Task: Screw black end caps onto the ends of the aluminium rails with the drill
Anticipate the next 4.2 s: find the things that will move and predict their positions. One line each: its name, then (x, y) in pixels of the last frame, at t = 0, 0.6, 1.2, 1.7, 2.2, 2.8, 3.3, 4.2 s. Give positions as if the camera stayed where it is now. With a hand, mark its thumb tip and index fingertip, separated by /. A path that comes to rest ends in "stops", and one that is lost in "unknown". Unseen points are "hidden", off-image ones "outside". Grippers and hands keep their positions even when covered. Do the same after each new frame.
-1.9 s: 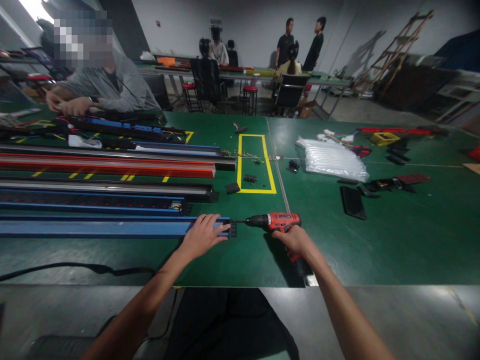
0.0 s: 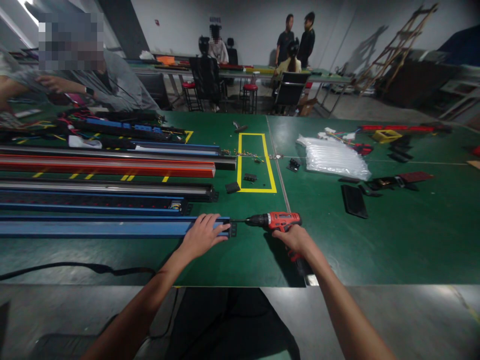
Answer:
blue aluminium rail with black end cap: (116, 228) (117, 228) (120, 227) (116, 228) (112, 228) (106, 233) (71, 237) (38, 227)
left hand: (225, 237)/(227, 225) (225, 237)/(227, 225) (225, 238)/(228, 225) (225, 237)/(227, 225) (224, 237)/(227, 224) (220, 241)/(220, 225) (207, 248)/(206, 231) (181, 236)/(180, 224)

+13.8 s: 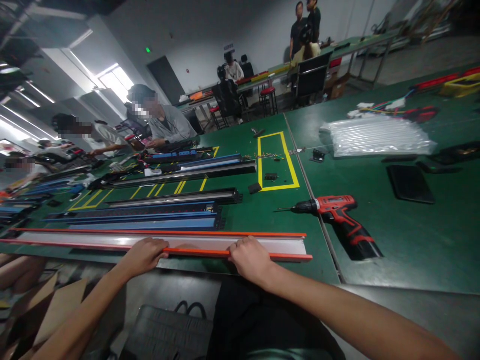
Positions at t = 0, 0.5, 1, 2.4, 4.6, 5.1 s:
red-orange aluminium rail: (154, 243) (159, 251) (163, 250) (161, 240) (164, 226) (167, 230)
left hand: (168, 252)/(163, 254) (169, 259)/(166, 262) (171, 257)/(171, 262) (177, 248)/(171, 250) unknown
right hand: (233, 257)/(235, 255) (234, 262)/(233, 260) (235, 259)/(234, 259) (232, 253)/(237, 249) (239, 249)/(235, 233) (293, 248)/(296, 234)

